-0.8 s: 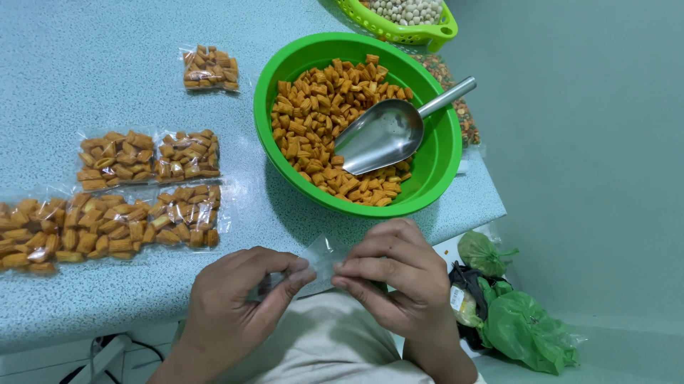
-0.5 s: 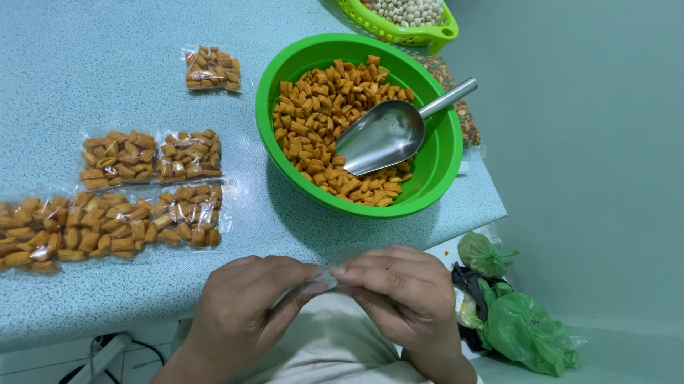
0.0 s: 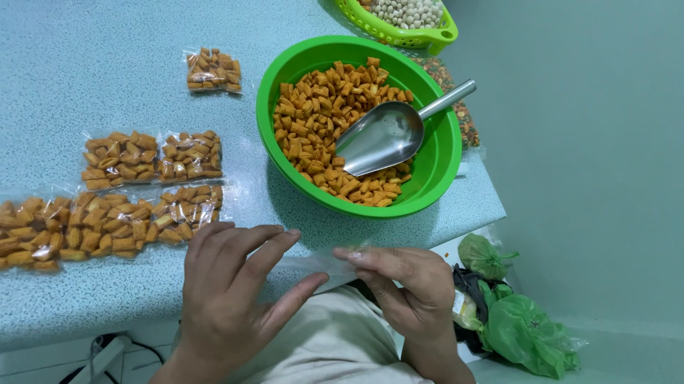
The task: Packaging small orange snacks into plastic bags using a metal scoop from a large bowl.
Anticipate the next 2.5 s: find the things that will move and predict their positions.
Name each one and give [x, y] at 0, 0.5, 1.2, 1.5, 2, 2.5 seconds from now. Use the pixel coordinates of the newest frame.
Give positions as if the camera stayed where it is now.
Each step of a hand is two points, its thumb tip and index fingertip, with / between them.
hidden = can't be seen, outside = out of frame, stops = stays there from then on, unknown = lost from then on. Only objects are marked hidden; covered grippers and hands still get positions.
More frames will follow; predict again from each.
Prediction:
left hand: [326, 276]/[294, 237] [272, 265]/[287, 248] [268, 272]/[267, 236] [265, 271]/[266, 229] [293, 259]/[286, 228] [300, 262]/[282, 229]
right hand: [359, 271]/[352, 258] [338, 298]/[336, 267] [340, 289]/[331, 263] [341, 278]/[337, 267] [333, 287]/[337, 261] [340, 288]/[341, 271]

